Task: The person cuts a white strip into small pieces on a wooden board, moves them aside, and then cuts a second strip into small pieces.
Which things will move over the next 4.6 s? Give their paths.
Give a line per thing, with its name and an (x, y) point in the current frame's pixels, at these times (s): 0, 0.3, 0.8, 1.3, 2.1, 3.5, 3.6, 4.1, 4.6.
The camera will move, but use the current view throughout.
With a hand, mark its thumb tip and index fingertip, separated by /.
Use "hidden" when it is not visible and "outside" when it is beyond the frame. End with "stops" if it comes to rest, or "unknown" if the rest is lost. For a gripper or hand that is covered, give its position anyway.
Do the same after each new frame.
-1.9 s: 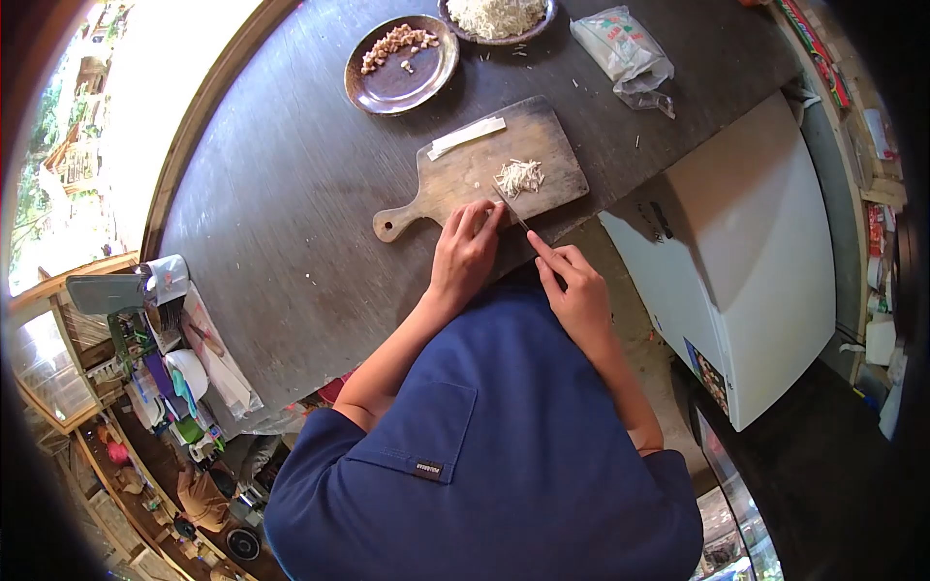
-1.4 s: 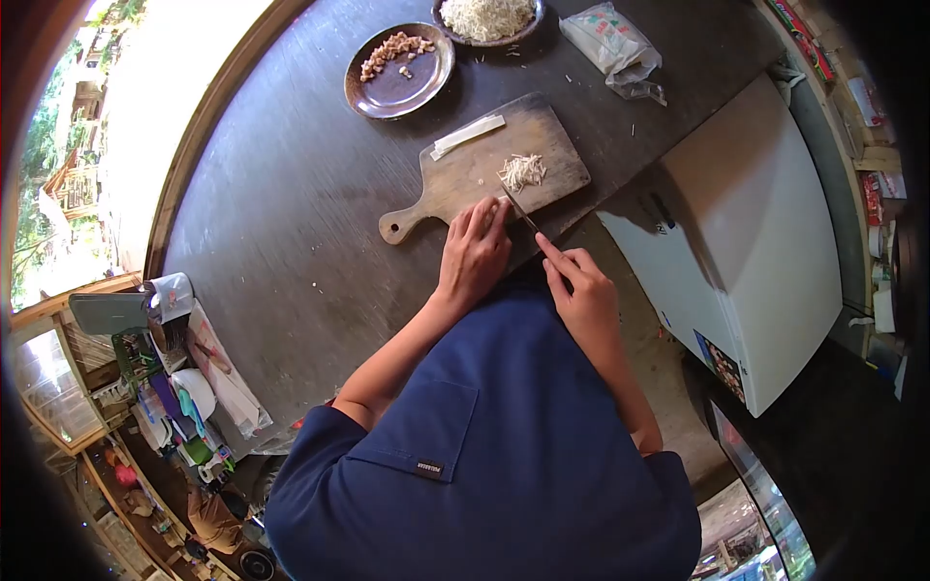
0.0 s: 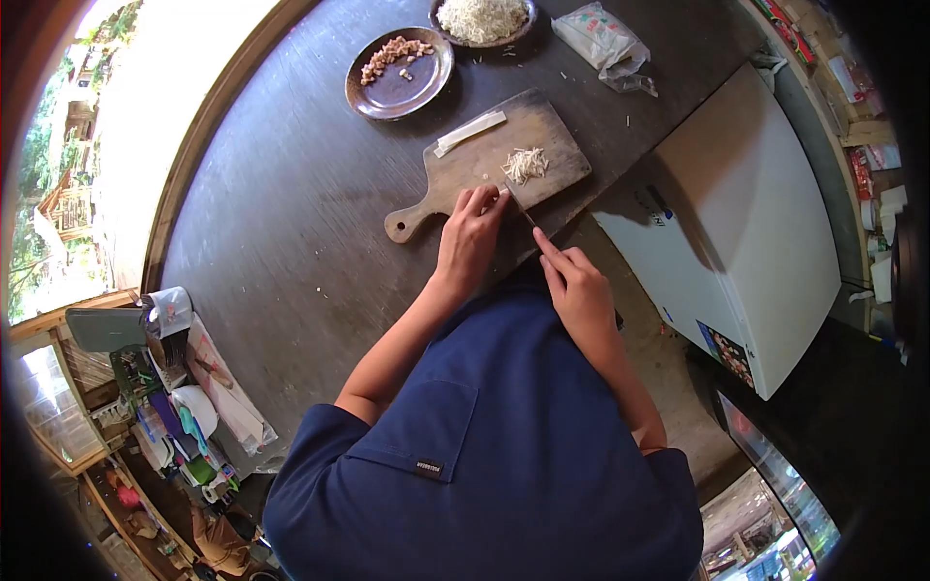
white strip: (501, 193) (501, 193) (499, 192) (497, 196) (494, 201) stops

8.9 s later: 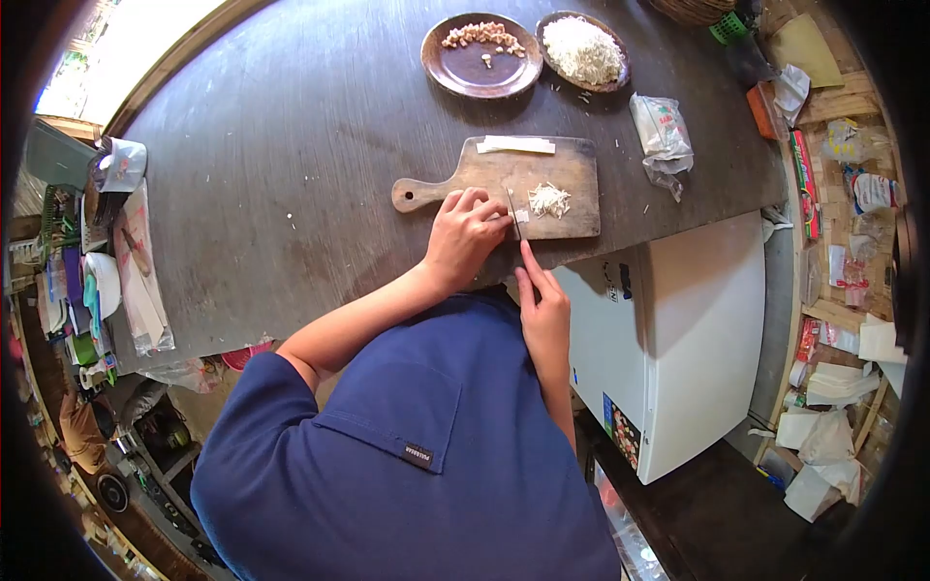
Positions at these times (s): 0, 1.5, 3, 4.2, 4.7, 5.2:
small kitchen knife: hidden (518, 234) (519, 251) stops
left hand: (499, 233)/(507, 219) (499, 229)/(505, 220) (499, 226)/(501, 220) (499, 225)/(501, 219) (499, 224)/(500, 217) (473, 196)/(477, 181)

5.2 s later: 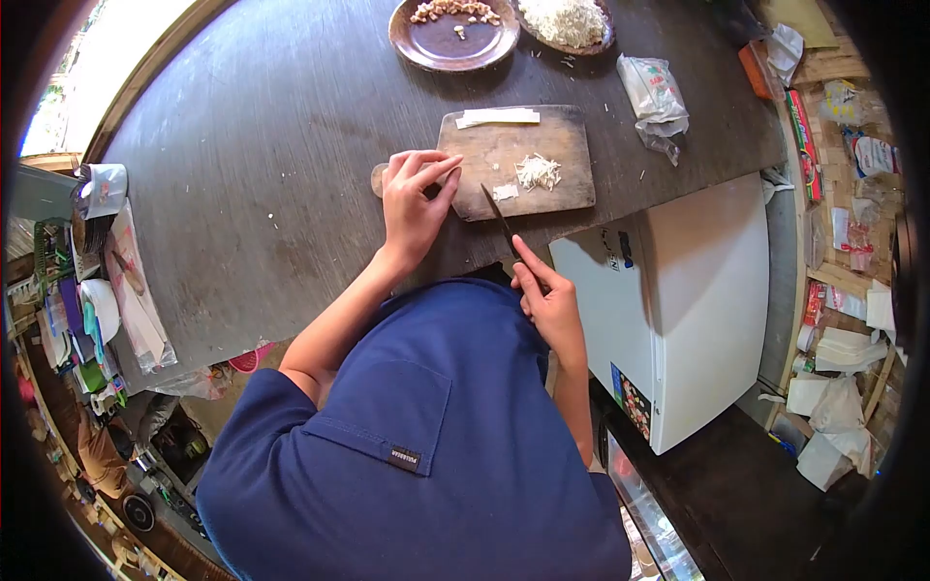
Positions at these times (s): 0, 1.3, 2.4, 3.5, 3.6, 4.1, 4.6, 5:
small kitchen knife: (509, 231) (540, 219) (524, 217) (521, 203) (521, 208) (520, 217) stops
white strip: (498, 118) (487, 169) (496, 180) stops
left hand: (456, 175)/(459, 158) (475, 177)/(474, 162) (489, 203)/(507, 178) stops
right hand: (515, 270)/(515, 240) (539, 257)/(548, 225) (524, 259)/(526, 223) (519, 243)/(523, 207) (520, 249)/(524, 215) (519, 258)/(522, 223) stops

